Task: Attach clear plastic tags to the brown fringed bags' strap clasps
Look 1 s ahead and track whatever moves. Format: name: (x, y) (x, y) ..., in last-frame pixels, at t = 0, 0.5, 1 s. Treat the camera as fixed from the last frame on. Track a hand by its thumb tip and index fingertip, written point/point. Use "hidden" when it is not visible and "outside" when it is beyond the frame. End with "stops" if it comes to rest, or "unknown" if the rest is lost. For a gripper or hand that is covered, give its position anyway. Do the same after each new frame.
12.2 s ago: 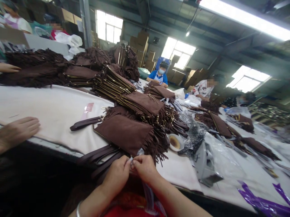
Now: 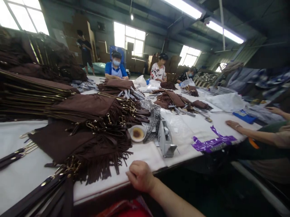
right hand: (128, 173)/(133, 178) (127, 173)/(132, 178) (126, 168)/(129, 172)

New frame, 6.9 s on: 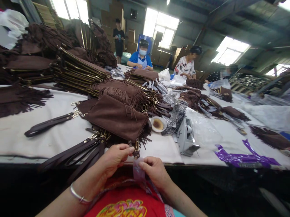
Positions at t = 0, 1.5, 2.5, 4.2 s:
clear plastic sleeve: (139, 171) (135, 167) (125, 158) (120, 153)
left hand: (135, 148)/(130, 154) (136, 149)/(133, 155) (128, 145)/(127, 155) (122, 152)/(125, 155)
right hand: (140, 164)/(139, 169) (136, 155)/(134, 163) (128, 150)/(129, 156) (124, 150)/(125, 150)

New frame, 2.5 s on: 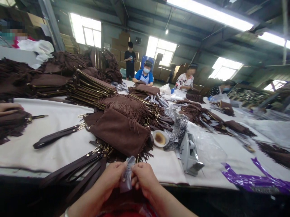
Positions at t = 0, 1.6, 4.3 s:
clear plastic sleeve: (127, 174) (122, 169) (132, 164)
left hand: (131, 160)/(129, 171) (125, 167)/(127, 171) (133, 166)/(131, 173)
right hand: (131, 166)/(132, 173) (126, 165)/(127, 166) (197, 173)/(200, 178)

